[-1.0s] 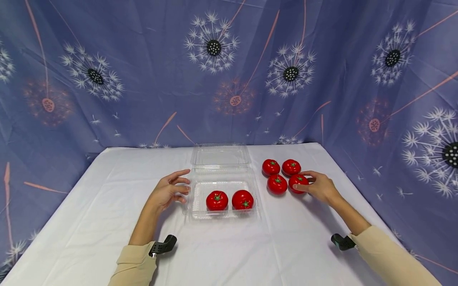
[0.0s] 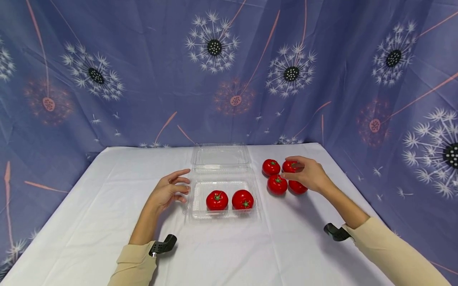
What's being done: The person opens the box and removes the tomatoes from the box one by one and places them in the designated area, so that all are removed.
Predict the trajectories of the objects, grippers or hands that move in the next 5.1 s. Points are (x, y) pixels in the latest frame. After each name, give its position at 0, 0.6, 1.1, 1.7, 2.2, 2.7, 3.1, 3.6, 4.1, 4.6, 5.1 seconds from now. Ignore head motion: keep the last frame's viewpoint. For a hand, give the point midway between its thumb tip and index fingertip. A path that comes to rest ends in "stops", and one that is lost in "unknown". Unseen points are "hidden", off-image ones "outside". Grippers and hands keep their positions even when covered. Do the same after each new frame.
red tomato: (217, 201) (217, 201) (217, 201) (217, 201) (217, 201) (216, 200) (216, 201) (216, 200) (216, 195) (218, 189) (222, 184)
right hand: (285, 168) (255, 171) (230, 184) (216, 196) (216, 201) (214, 203) (214, 203) (214, 202) (214, 196) (215, 191) (219, 186)

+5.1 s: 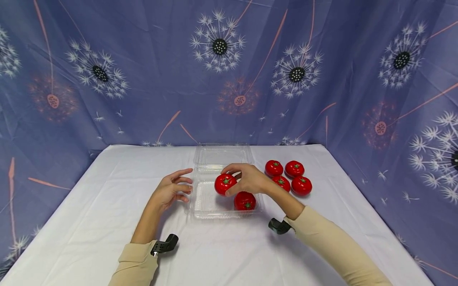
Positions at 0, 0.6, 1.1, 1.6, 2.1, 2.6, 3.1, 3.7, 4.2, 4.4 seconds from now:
red tomato: (225, 184) (234, 182) (246, 181) (259, 183) (270, 187) (280, 196) (286, 204) stops
right hand: (223, 186) (231, 183) (244, 181) (256, 184) (270, 187) (279, 195) (285, 205) stops

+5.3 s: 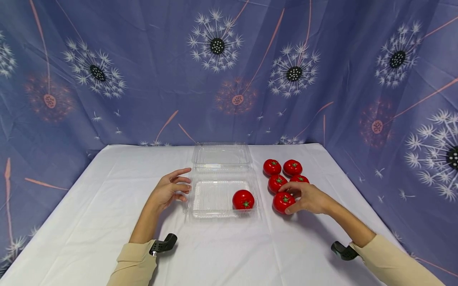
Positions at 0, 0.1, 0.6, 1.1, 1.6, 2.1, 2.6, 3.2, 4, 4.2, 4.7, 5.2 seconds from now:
right hand: (284, 204) (284, 205) (285, 203) (285, 204) (280, 191) (261, 188) (246, 193) (242, 203) (240, 200) stops

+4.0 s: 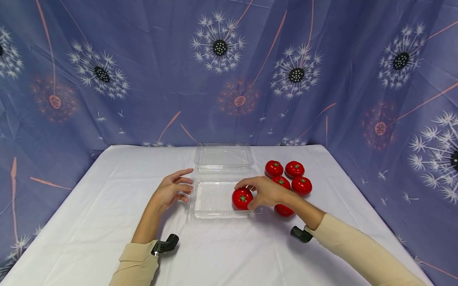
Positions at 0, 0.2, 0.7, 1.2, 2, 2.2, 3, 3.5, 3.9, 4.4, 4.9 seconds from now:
red tomato: (243, 199) (242, 199) (241, 198) (241, 198) (240, 194) (240, 193) (241, 185) (257, 180) (271, 180) (294, 184) (310, 193)
right hand: (242, 201) (241, 200) (239, 201) (239, 201) (237, 196) (237, 194) (239, 186) (254, 180) (269, 179) (293, 183) (308, 192)

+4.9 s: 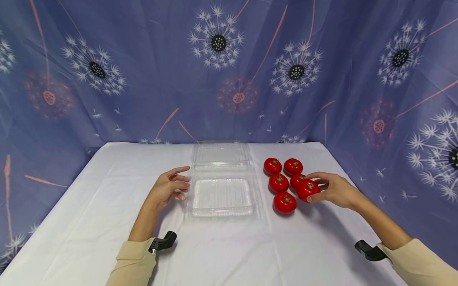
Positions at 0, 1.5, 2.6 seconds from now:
red tomato: (308, 191) (308, 202) (309, 203)
right hand: (307, 190) (308, 204) (296, 176)

